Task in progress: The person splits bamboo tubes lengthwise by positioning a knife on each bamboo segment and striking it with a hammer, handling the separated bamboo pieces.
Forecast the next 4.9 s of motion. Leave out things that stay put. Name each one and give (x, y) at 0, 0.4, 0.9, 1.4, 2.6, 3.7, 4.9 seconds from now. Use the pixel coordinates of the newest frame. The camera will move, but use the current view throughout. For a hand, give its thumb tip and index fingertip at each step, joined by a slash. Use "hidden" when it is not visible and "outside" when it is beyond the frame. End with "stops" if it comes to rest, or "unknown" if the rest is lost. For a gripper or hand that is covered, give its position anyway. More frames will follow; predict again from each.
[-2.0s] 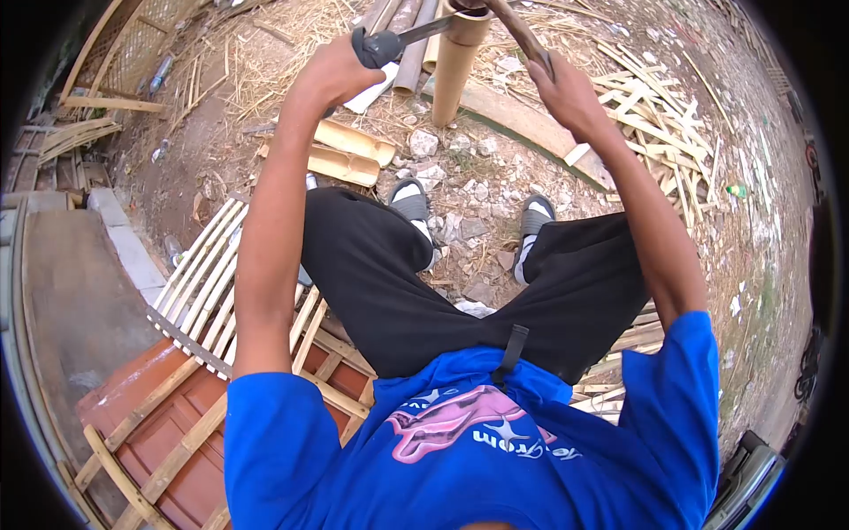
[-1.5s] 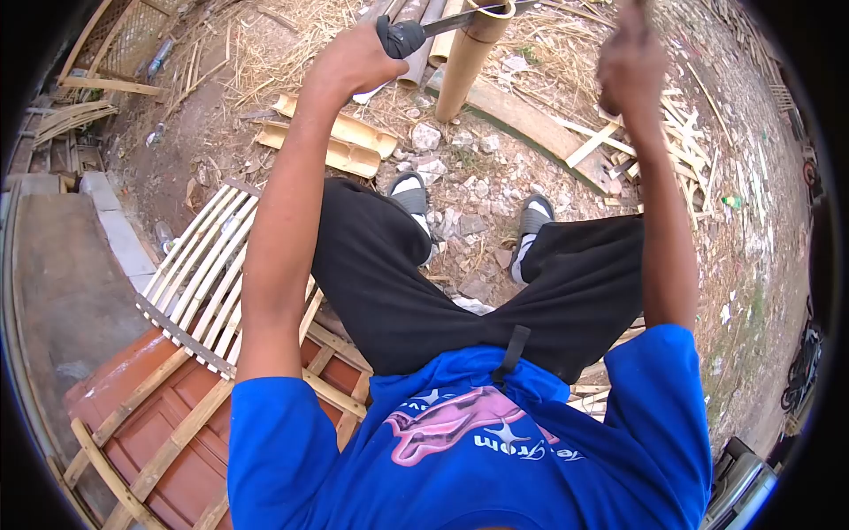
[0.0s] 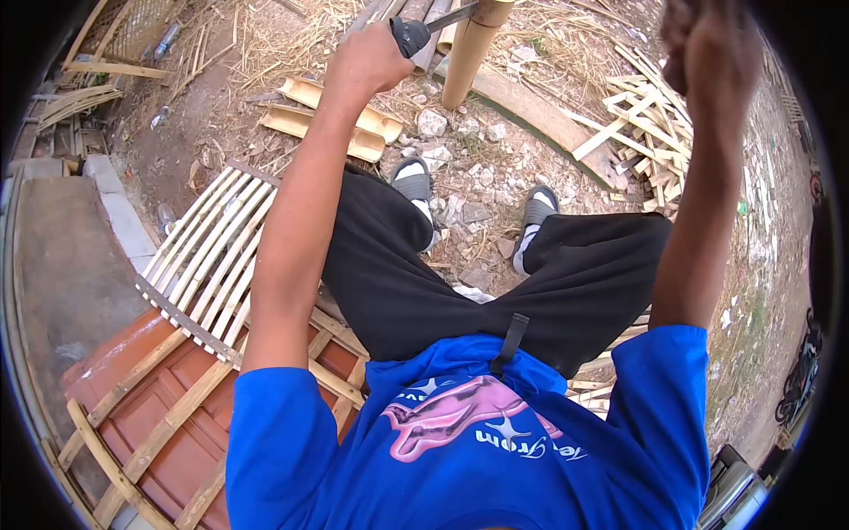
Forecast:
machete with black handle: (438, 24) (448, 30) (451, 33) (451, 38) (442, 37) (420, 45) (432, 62)
hammer with wooden handle: (683, 33) (548, 18) (519, 31) (523, 41) outside (540, 22) (484, 60)
tan bamboo tube: (471, 50) (474, 48) (478, 46) (471, 50) (476, 33) (457, 35) (466, 40)
left hand: (399, 59)/(384, 44) (406, 65)/(397, 52) (411, 59)/(399, 46) (419, 76)/(409, 65) (406, 75)/(397, 59) (386, 80)/(377, 71) (409, 101)/(398, 88)

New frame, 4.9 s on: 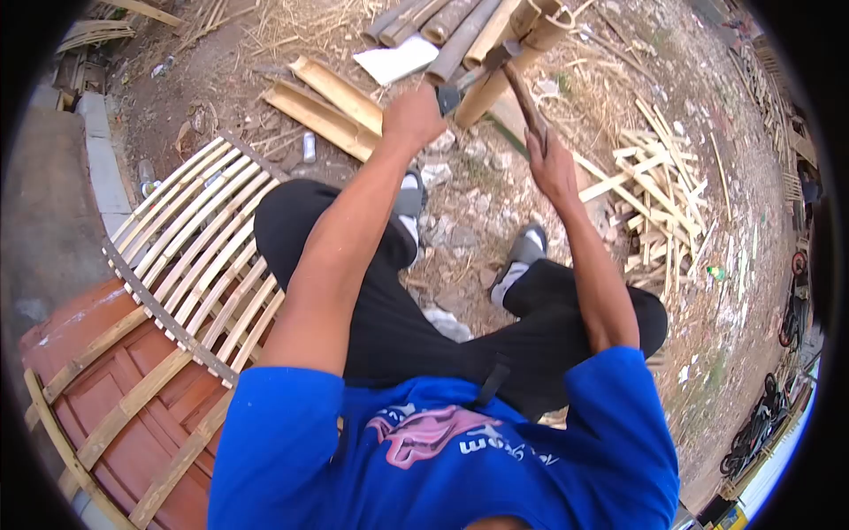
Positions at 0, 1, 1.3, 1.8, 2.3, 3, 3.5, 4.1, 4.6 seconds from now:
machete with black handle: (467, 81) (462, 92) (461, 96) (455, 99) (454, 101) (454, 107) (451, 113) stops
hammer with wooden handle: (521, 93) (620, 6) (507, 103) (667, 17) (511, 44) (541, 36) (496, 118) (526, 93) (548, 31)
left hand: (433, 116)/(423, 99) (431, 124)/(423, 110) (435, 130)/(427, 115) (426, 128)/(420, 116) (424, 135)/(415, 119) (424, 141)/(417, 127) (425, 133)/(417, 120) (424, 143)/(417, 130) (424, 147)/(418, 130)
right hand: (527, 135)/(542, 137) (611, 28)/(603, 53) (517, 143)/(530, 149) (644, 31)/(619, 49) (526, 93)/(538, 106) (537, 72)/(549, 93) (505, 154)/(518, 154) (518, 133)/(528, 137) (544, 54)/(545, 74)

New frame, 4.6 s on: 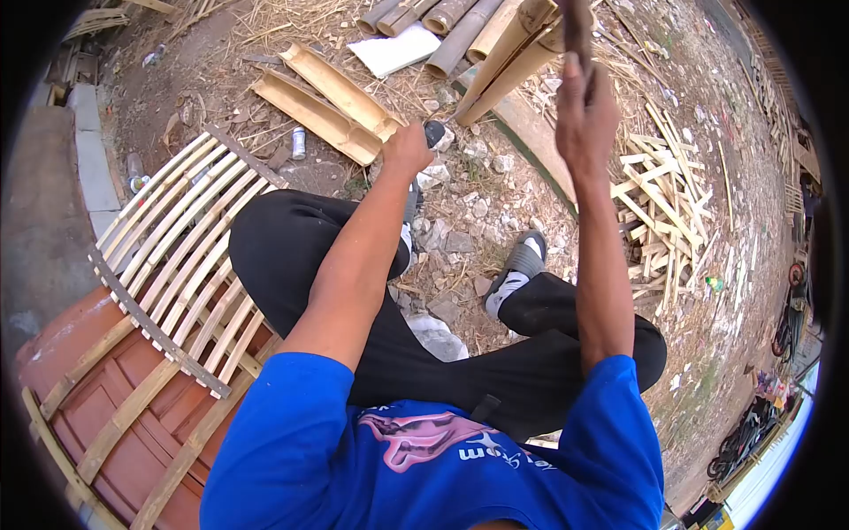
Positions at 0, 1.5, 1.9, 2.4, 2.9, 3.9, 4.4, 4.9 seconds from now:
machete with black handle: (448, 121) (452, 134) (451, 137) (461, 127) (481, 94) (561, 110) (591, 174) (597, 198)
hammer with wooden handle: (577, 37) (481, 131) (545, 71) (530, 193) (522, 193) (515, 203) stops
split bamboo half: hidden (541, 45) (500, 72) (498, 53) (511, 62) stops
split bamboo half: hidden (568, 69) (566, 63) (574, 95) (549, 114) stops
left hand: (420, 151)/(414, 131) (431, 168)/(421, 151) (433, 170)/(419, 151) (432, 171)/(421, 162) (446, 147)/(437, 143) (518, 154)/(504, 150) (512, 151)/(508, 132) (500, 72)/(477, 63)
right hand: (566, 63)/(563, 84) (488, 162)/(498, 170) (527, 113)/(532, 123) (519, 215)/(526, 223) (502, 211)/(511, 213) (523, 137)/(513, 133) (552, 185)/(560, 191) (564, 182)/(576, 188)

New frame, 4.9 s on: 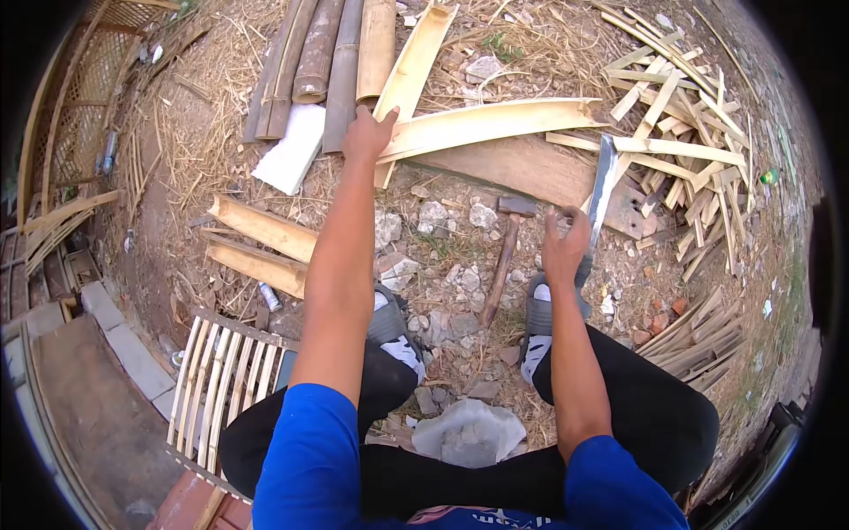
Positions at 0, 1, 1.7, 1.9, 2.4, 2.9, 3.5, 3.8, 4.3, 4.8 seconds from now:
split bamboo half: (409, 82) (309, 127) (165, 189) (157, 156) (45, 211) (121, 294) (130, 376) (140, 361) (174, 278) (222, 267)
split bamboo half: (488, 122) (538, 99) (664, 75) (732, 77) (775, 205) (403, 120) (159, 199) (194, 208) (247, 219) (247, 219)
left hand: (396, 112)/(368, 116) (299, 142)/(283, 132) (119, 280)/(138, 197) (153, 236)/(105, 204) (47, 250)/(24, 264) (134, 338)/(107, 336) (154, 406)/(135, 412) (161, 399)/(141, 404) (166, 323)/(156, 315) (225, 334)/(224, 330)
right hand: (547, 213)/(568, 209) (571, 88)/(559, 88) (700, 48)/(734, 95) unknown

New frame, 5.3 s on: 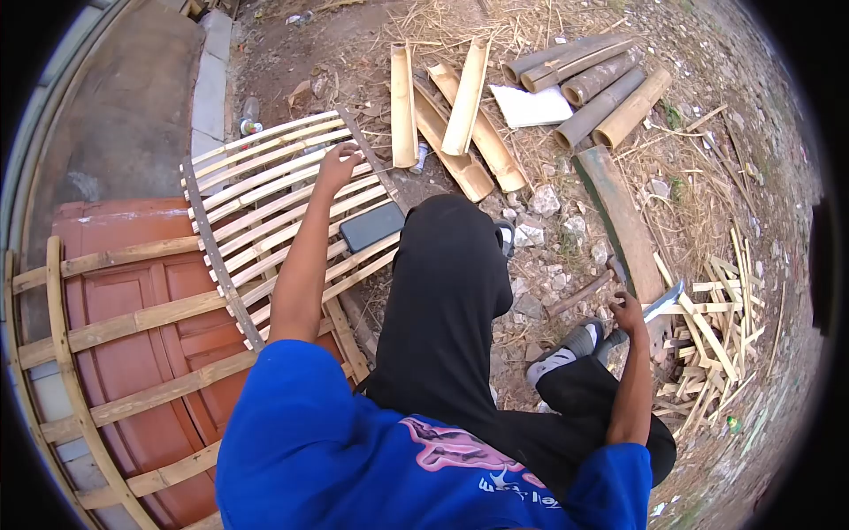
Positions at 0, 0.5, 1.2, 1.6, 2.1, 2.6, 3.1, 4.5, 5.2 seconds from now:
pale yellow bamboo tube: (633, 107) (633, 107) (632, 116) (633, 105) (638, 68) (604, 222) (661, 218) (692, 239) (671, 269)
left hand: (359, 157)/(356, 148) (486, 85)/(488, 73) (616, 147)/(605, 132) (629, 115)/(620, 107) (643, 23)/(633, 8) (651, 131)/(637, 95) (739, 230)/(754, 172) (636, 137)/(638, 91) (645, 350)/(729, 271)
right hand: (609, 303)/(616, 294) (600, 293)/(605, 283) (631, 295)/(633, 292) (637, 285)/(637, 283) (693, 247)/(692, 241) (609, 315)/(658, 258) (654, 280)/(701, 259) (678, 271)/(713, 259) (730, 298)/(715, 268)

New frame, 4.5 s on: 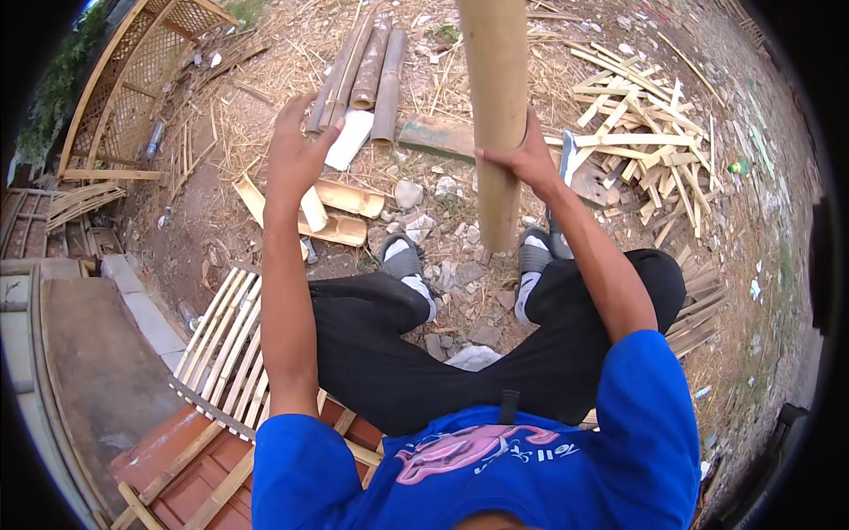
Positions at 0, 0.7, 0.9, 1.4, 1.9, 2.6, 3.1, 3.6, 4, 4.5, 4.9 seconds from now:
machete with black handle: (566, 170) (566, 170) (566, 170) (566, 170) (566, 170) (566, 170) (562, 191) (562, 187) (559, 163) (557, 92) (516, 84)
pale yellow bamboo tube: (499, 106) (517, 141) (502, 165) (421, 126) (342, 123) (350, 103) (386, 94) (421, 85) (425, 81) (445, 84) (448, 82)
left hand: (337, 123)/(313, 97) (466, 240)/(441, 118) (491, 236)/(459, 145) (427, 153)/(356, 100) (300, 118)/(255, 112) (236, 118)/(225, 111) (332, 86)/(282, 81) (389, 83)/(342, 63) (446, 75)/(385, 37) (475, 83)/(426, 33) (477, 83)/(432, 33)
right hand: (482, 147)/(512, 101) (566, 104)/(531, 102) (551, 108)/(513, 110) (493, 139)/(477, 155) (467, 177)/(471, 169) (489, 187)/(497, 164) (564, 235)/(571, 226) (544, 229)/(572, 225) (546, 192)/(554, 198) (531, 211)/(551, 189) (499, 209)/(509, 182)

